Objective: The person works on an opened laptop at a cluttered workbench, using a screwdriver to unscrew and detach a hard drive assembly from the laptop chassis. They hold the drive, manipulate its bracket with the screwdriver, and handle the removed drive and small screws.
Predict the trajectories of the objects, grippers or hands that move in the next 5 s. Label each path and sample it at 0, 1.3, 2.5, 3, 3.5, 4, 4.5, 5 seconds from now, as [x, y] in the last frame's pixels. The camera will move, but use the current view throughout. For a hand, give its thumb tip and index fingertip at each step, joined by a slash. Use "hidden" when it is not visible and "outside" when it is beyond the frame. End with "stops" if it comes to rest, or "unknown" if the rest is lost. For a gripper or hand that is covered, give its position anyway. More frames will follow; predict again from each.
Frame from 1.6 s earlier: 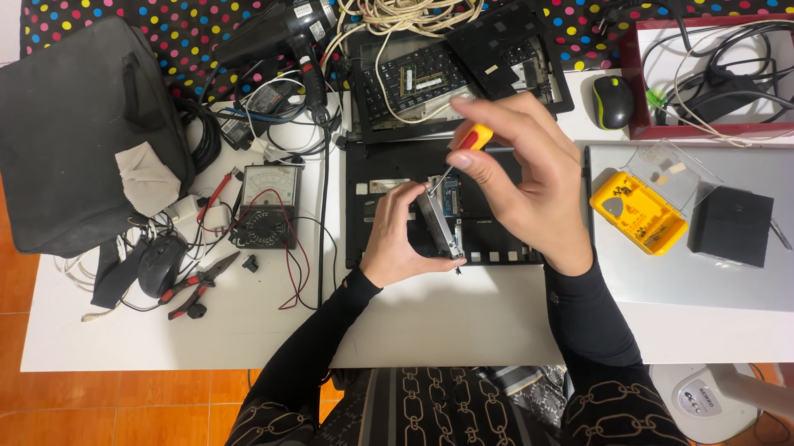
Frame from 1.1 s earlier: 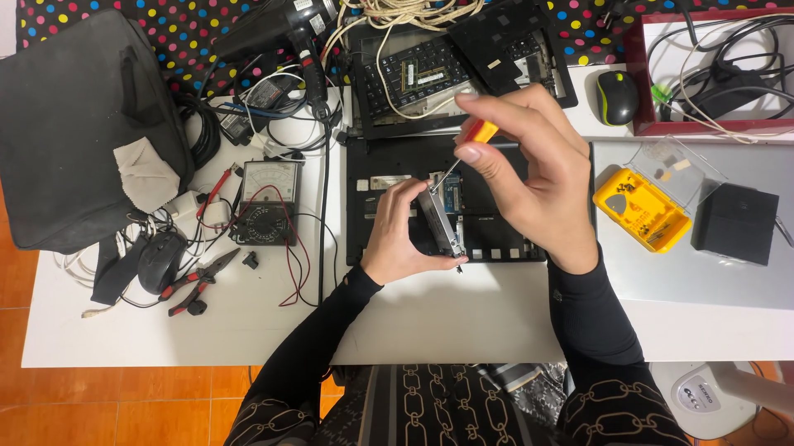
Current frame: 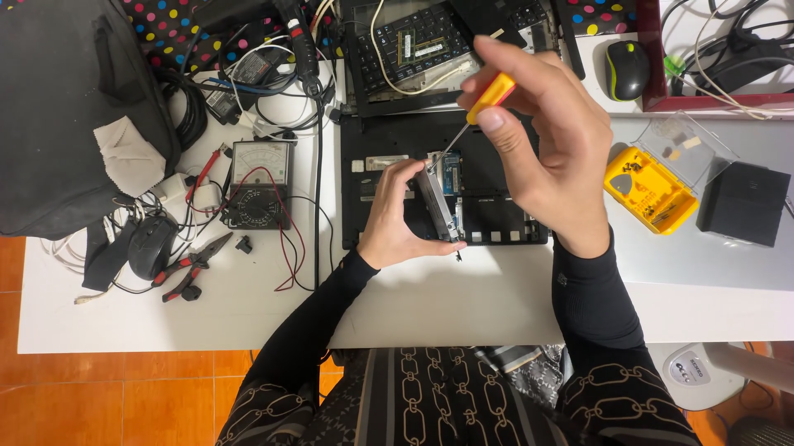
yellow and red screwdriver: [484, 107] [489, 97] [439, 147] [440, 148] [605, 130] [744, 209] [698, 201] [687, 154]
hard drive with metal bracket: [437, 203] [438, 204] [427, 196] [428, 196] [424, 180] [439, 182] [441, 184] [435, 186]
left hand: [458, 246]/[420, 160] [457, 248]/[424, 160] [455, 224]/[407, 151] [456, 225]/[410, 153] [451, 214]/[410, 142] [462, 218]/[426, 144] [464, 221]/[429, 147] [458, 221]/[420, 144]
right hand: [474, 112]/[484, 46] [481, 101]/[495, 26] [416, 159]/[424, 150] [422, 157]/[433, 151] [550, 135]/[569, 125] [719, 193]/[725, 193] [676, 193]/[683, 189] [664, 155]/[690, 100]

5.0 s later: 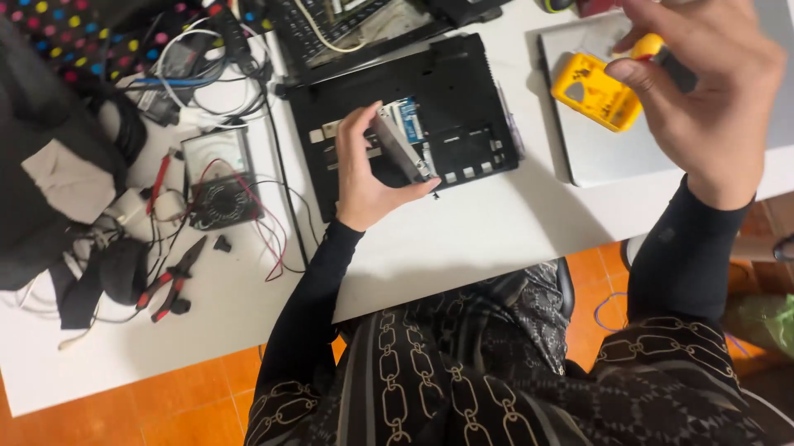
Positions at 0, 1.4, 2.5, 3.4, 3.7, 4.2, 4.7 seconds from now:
yellow and red screwdriver: [643, 51] [461, 56] [433, 89] [431, 96] [433, 89] stops
hard drive with metal bracket: [401, 146] [383, 148] [377, 145] stops
left hand: [431, 177]/[375, 104] [422, 179]/[354, 109] [417, 168]/[343, 110] [417, 173]/[349, 110] stops
right hand: [620, 59]/outside [440, 71]/[451, 11] [412, 101]/[418, 65] [426, 104]/[409, 53] [420, 106]/[411, 55] [423, 98]/[415, 42] [427, 96]/[415, 37]

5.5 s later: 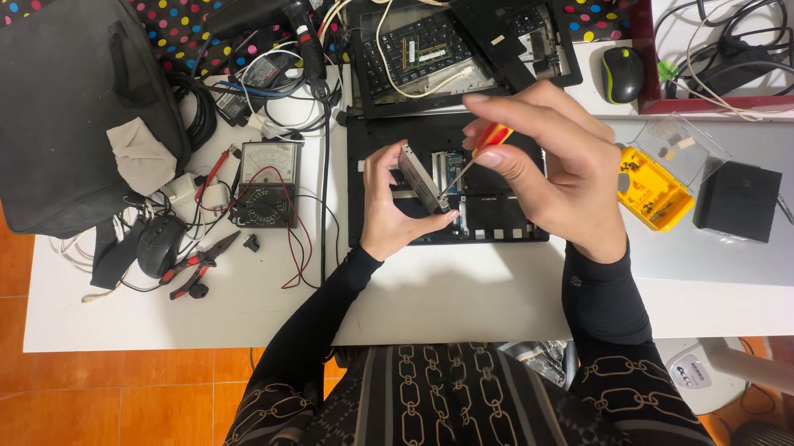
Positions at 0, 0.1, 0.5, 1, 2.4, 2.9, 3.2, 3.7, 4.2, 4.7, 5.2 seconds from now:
yellow and red screwdriver: [486, 144] [488, 143] [492, 139] [480, 146] [563, 117] [417, 199] [421, 204] [416, 192] [415, 195] [417, 193] [419, 187]
hard drive with metal bracket: [421, 178] [421, 178] [421, 178] [423, 179] [428, 186] [452, 246] stops
left hand: [450, 215]/[403, 143] [451, 215]/[403, 143] [451, 213]/[403, 142] [453, 208]/[401, 142] [452, 224]/[411, 146] [456, 280]/[449, 190] [458, 287]/[458, 204] [456, 289]/[456, 190] stops
right hand: [469, 155]/[473, 107] [477, 151]/[477, 96] [472, 155]/[482, 105] [467, 161]/[467, 118] [560, 123]/[605, 51] [399, 211]/[412, 199] [406, 223]/[414, 214] [407, 211]/[410, 203] [403, 217]/[412, 206] [403, 215]/[416, 203] [407, 211]/[422, 201]

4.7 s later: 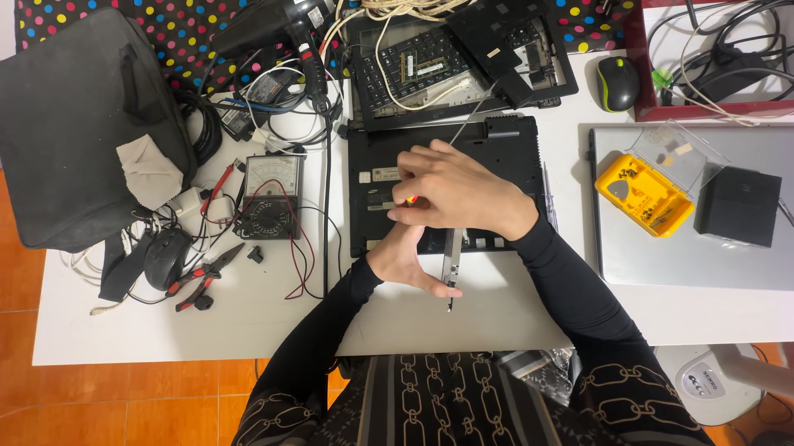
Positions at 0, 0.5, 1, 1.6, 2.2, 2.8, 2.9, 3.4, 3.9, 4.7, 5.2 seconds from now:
right hand: [397, 221]/[410, 210] [402, 218]/[416, 208] [400, 216]/[413, 205] [399, 213]/[416, 202] [401, 215]/[415, 201] [400, 211]/[419, 195] [400, 212]/[416, 198] stops

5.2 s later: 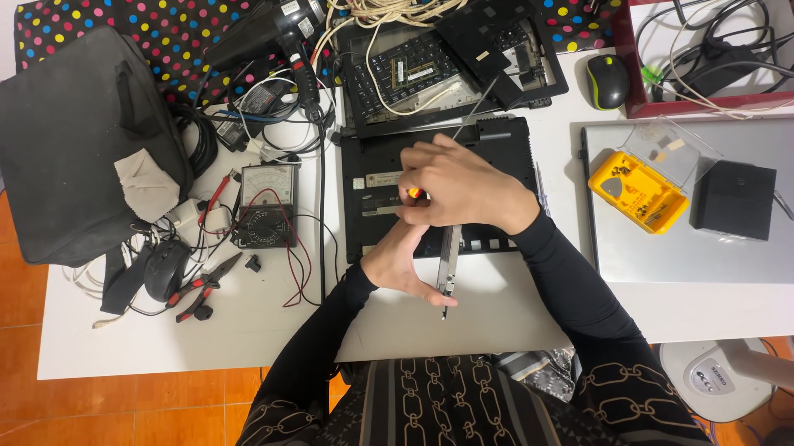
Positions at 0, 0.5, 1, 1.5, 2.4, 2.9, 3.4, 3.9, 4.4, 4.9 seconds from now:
yellow and red screwdriver: [414, 192] [416, 179] [438, 178] [429, 182] stops
hard drive with metal bracket: [449, 255] [438, 239] [391, 182] [384, 180] stops
left hand: [447, 307]/[449, 205] [449, 273]/[427, 184] [427, 211]/[369, 149] [423, 202]/[355, 149] [419, 199]/[352, 149] [422, 201]/[356, 150] stops
right hand: [404, 218]/[415, 205] [402, 202]/[407, 189] [415, 195]/[410, 182] [407, 202]/[412, 184] [405, 196]/[411, 181] [409, 198]/[414, 182] [416, 200]/[413, 187] [410, 199]/[414, 186] stops

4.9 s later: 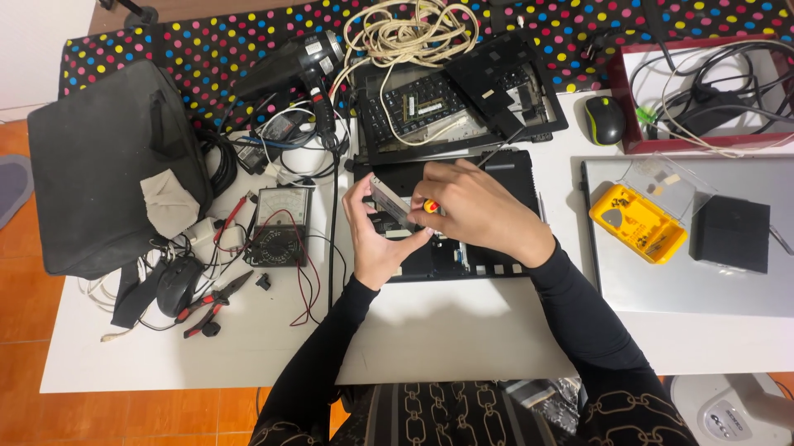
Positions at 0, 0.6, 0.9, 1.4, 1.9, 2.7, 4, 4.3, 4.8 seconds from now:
yellow and red screwdriver: [432, 206] [432, 206] [431, 204] [432, 207] [442, 199] [704, 223] [516, 234] [477, 242] outside
hard drive with metal bracket: [392, 203] [393, 202] [393, 202] [395, 204] [397, 204] [403, 196] [417, 213] stops
left hand: [428, 228]/[369, 174] [426, 228]/[370, 174] [427, 229]/[370, 174] [428, 229]/[370, 176] [430, 228]/[372, 175] [435, 223]/[388, 171] [447, 248]/[402, 180] [441, 258]/[408, 187] [431, 249]/[401, 189]
right hand: [415, 220]/[422, 206] [421, 222]/[418, 211] [414, 223]/[423, 207] [416, 219]/[421, 208] [422, 211]/[429, 198] [675, 220]/[678, 212] [484, 251]/[486, 206] [448, 271]/[449, 207] [791, 274]/[792, 256]

